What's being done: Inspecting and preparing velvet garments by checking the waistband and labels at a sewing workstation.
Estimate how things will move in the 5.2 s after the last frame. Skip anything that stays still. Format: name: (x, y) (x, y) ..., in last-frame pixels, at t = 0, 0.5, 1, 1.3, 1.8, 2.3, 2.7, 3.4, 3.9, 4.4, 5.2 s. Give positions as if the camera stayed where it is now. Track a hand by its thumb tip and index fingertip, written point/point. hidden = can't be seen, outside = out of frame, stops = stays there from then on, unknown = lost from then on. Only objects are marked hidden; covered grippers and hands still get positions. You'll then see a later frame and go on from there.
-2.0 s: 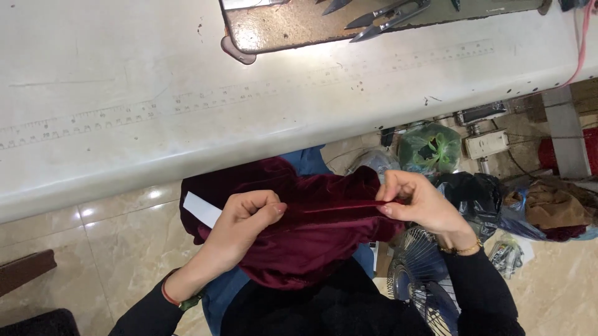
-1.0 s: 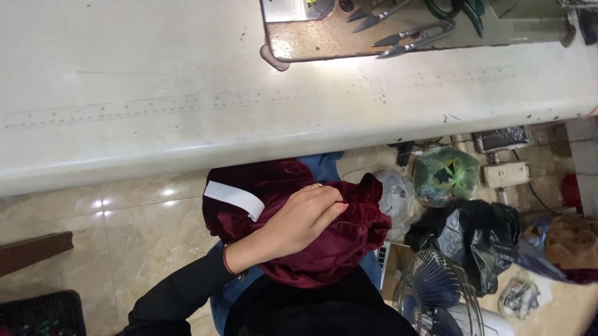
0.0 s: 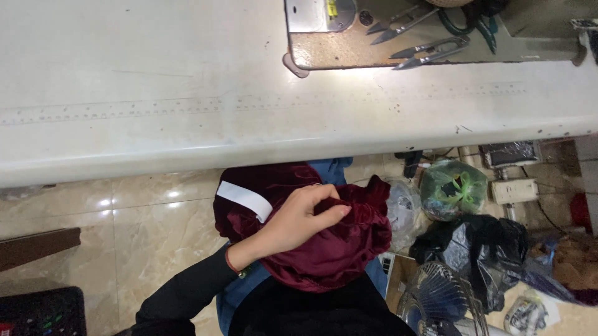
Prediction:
burgundy velvet garment: (313, 241) (321, 240) (328, 226) (332, 223) (335, 240) (360, 234) (365, 221) (330, 211) (323, 210) (324, 213) (315, 210)
left hand: (345, 209)/(338, 215) (353, 214)/(341, 224) (322, 185)/(295, 201) (307, 185)/(284, 198) (366, 210)/(357, 210) (360, 205)/(349, 201) (306, 205)/(302, 197) (323, 193)/(305, 182) (255, 177)/(233, 171) (294, 196)/(281, 196) (302, 201)/(284, 186)

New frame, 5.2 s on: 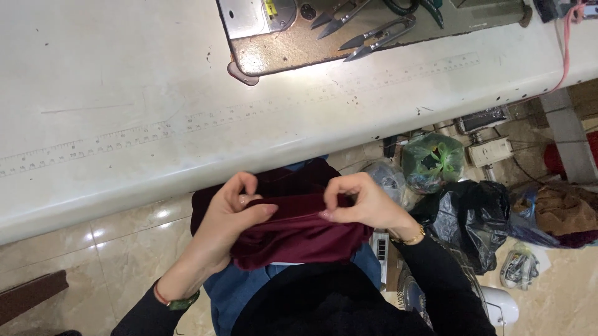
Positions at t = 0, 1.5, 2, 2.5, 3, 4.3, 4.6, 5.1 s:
burgundy velvet garment: (290, 217) (296, 216) (293, 215) (287, 206) (291, 211) (300, 202) (319, 191) (306, 202)
left hand: (274, 211)/(253, 199) (264, 204)/(256, 217) (247, 214)/(238, 228) (320, 216)/(308, 228) (238, 208)/(245, 204) (381, 182)/(386, 182) (360, 243)/(351, 234) (308, 180)/(298, 178)
right hand: (322, 215)/(330, 210) (356, 204)/(371, 201) (358, 213)/(369, 209) (331, 240)/(334, 230) (366, 220)/(385, 218) (352, 247)/(346, 226) (328, 206)/(318, 193) (332, 211)/(345, 189)

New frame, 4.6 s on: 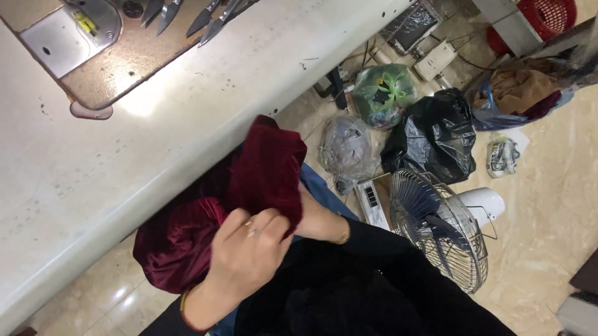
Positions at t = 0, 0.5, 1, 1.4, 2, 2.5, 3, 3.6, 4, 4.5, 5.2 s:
burgundy velvet garment: (234, 196) (225, 212) (233, 281) (224, 255) (222, 243) (226, 236) (220, 236) (228, 238) (223, 248) (227, 245) (211, 263)
left hand: (288, 231)/(279, 225) (201, 196)/(191, 199) outside/(177, 307) (215, 269)/(205, 242) (174, 255)/(151, 254) (145, 270)/(121, 271) (235, 249)/(215, 218) (187, 232)/(191, 237) (167, 242)/(165, 242) (160, 255)/(151, 252) (197, 226)/(206, 221)
right hand: (254, 204)/(241, 195) (266, 205)/(271, 177) (335, 230)/(345, 220) (238, 248)/(222, 219) (264, 210)/(266, 188) (296, 181)/(307, 168) (242, 244)/(237, 222) (284, 220)/(272, 200) (304, 197)/(306, 196) (325, 191)/(330, 188) (264, 194)/(252, 194)

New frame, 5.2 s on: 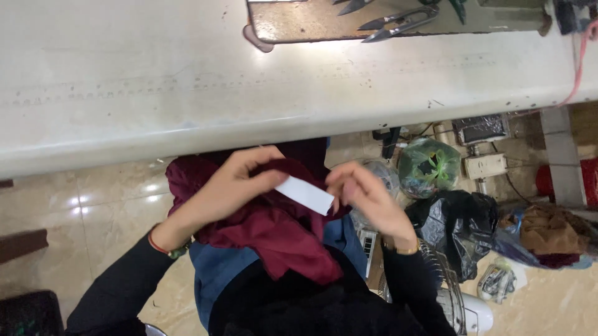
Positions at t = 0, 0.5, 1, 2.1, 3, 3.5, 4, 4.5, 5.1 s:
burgundy velvet garment: (271, 213) (276, 218) (284, 228) (272, 200) (286, 188) (294, 183) (298, 185) (298, 182) (308, 183)
left hand: (288, 175)/(294, 176) (262, 165)/(270, 166) (230, 227)/(226, 238) (321, 199)/(323, 179) (357, 190)/(348, 189) (357, 201)/(356, 199) (352, 198)/(355, 191) (358, 221)/(352, 212) (333, 213)/(331, 206)
right hand: (343, 183)/(328, 178) (356, 239)/(356, 225) (387, 185)/(371, 184) unknown

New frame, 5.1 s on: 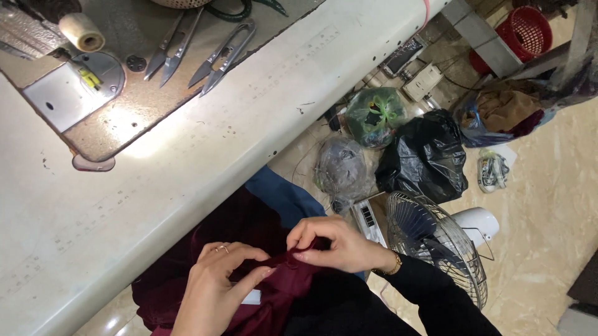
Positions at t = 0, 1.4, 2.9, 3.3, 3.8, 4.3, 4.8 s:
burgundy velvet garment: (232, 261) (229, 265) (234, 280) (231, 283) (218, 291) (224, 286) (220, 295)
left hand: (273, 269)/(269, 262) (280, 262)/(262, 253) (213, 263)/(197, 298) (217, 258)/(201, 291) (255, 269)/(249, 267) (261, 313)/(236, 249) (217, 284)/(208, 299)
right hand: (295, 254)/(304, 253) (286, 243)/(292, 238) (299, 231)/(312, 221) (299, 230)/(290, 213) (264, 256)/(268, 257) (273, 243)/(282, 244) (275, 242)/(284, 245)

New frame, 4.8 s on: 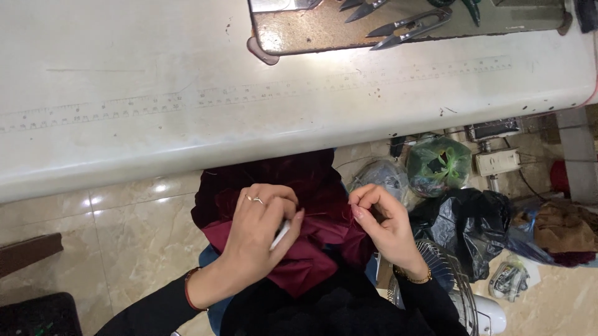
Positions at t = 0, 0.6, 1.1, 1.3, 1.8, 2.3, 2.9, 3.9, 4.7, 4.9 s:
burgundy velvet garment: (292, 222) (281, 226) (283, 224) (286, 223) (289, 223) (306, 223) (286, 227) (289, 216) (290, 206) (292, 206)
left hand: (302, 211)/(289, 218) (316, 225)/(316, 210) (325, 223)/(324, 226) (322, 221)/(315, 227) (299, 210)/(289, 227) (257, 195)/(243, 214) (192, 203)/(202, 194) (253, 198)/(257, 184) (330, 230)/(315, 225) (335, 236)/(319, 227)
right hand: (355, 208)/(361, 216) (352, 218)/(358, 225) (338, 221)/(343, 224) (336, 227)/(340, 208) (342, 225)/(356, 214) (380, 216)/(404, 215) (370, 238)/(363, 243) (330, 232)/(334, 224) (331, 237)/(339, 221) (332, 247)/(341, 227)

